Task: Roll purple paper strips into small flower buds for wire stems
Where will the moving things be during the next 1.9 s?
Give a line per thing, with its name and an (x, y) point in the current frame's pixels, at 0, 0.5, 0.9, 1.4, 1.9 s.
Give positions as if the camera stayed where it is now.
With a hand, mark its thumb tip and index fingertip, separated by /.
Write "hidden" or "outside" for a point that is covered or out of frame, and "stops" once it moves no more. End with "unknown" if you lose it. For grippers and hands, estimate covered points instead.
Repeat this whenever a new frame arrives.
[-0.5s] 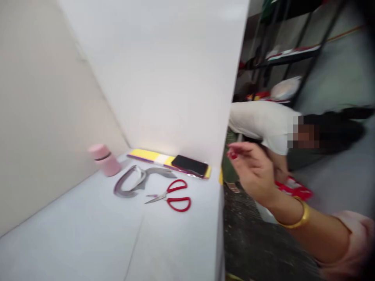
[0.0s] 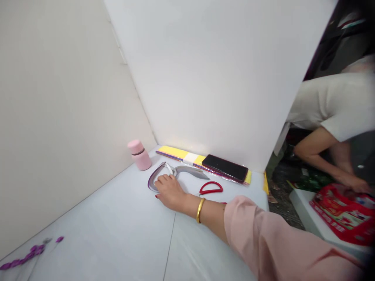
bundle of curved white-backed paper strips: (159, 175) (159, 179) (154, 188) (160, 196) (163, 199)
right hand: (156, 194)/(158, 188) (159, 192)/(158, 193) (156, 204)/(152, 201) (155, 201)/(153, 202) (152, 201)/(155, 204)

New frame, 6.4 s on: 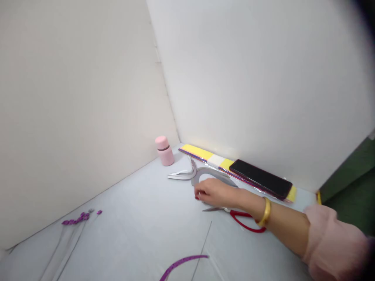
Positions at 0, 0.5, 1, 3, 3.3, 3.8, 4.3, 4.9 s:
glittery purple paper strip: hidden hidden outside (159, 275) (164, 268) (170, 250) (171, 238) (177, 232)
right hand: (201, 197)/(200, 199) (208, 191)/(205, 195) (172, 265)/(169, 265) (172, 260)/(165, 265) (173, 262)/(166, 259) (175, 244)/(168, 254) (171, 240)/(175, 241) (177, 231)/(177, 230)

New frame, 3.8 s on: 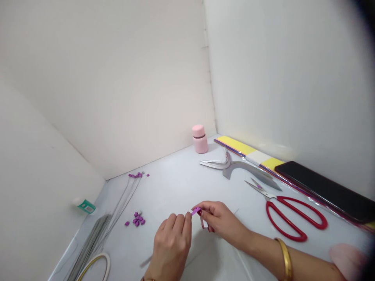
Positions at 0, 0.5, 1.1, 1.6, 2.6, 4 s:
glittery purple paper strip: (195, 212) (197, 204) (203, 201) (182, 221) (183, 243) (190, 245)
left hand: (182, 223)/(190, 216) (184, 212)/(194, 207) (201, 206)/(203, 206) (185, 221)/(183, 228) (183, 238)/(186, 257) (190, 247)/(193, 253)
right hand: (200, 210)/(193, 214) (197, 205)/(200, 208) (203, 201)/(203, 200) (193, 231)/(194, 237) (186, 243)/(192, 247) (186, 241)/(193, 254)

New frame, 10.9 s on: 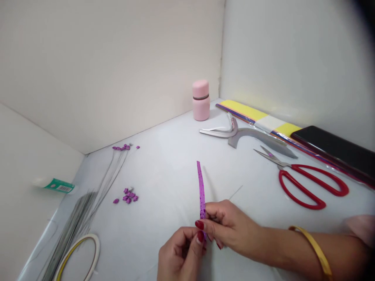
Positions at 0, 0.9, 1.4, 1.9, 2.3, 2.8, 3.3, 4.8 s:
glittery purple paper strip: (202, 201) (204, 199) (202, 202) (202, 203) (202, 201) (191, 205) (191, 201) (192, 202)
right hand: (197, 223)/(210, 236) (198, 216)/(210, 231) (196, 221)/(207, 231) (195, 217)/(206, 228) (195, 213)/(205, 227) (195, 226)/(205, 234) (195, 228)/(206, 232) (195, 218)/(203, 226)

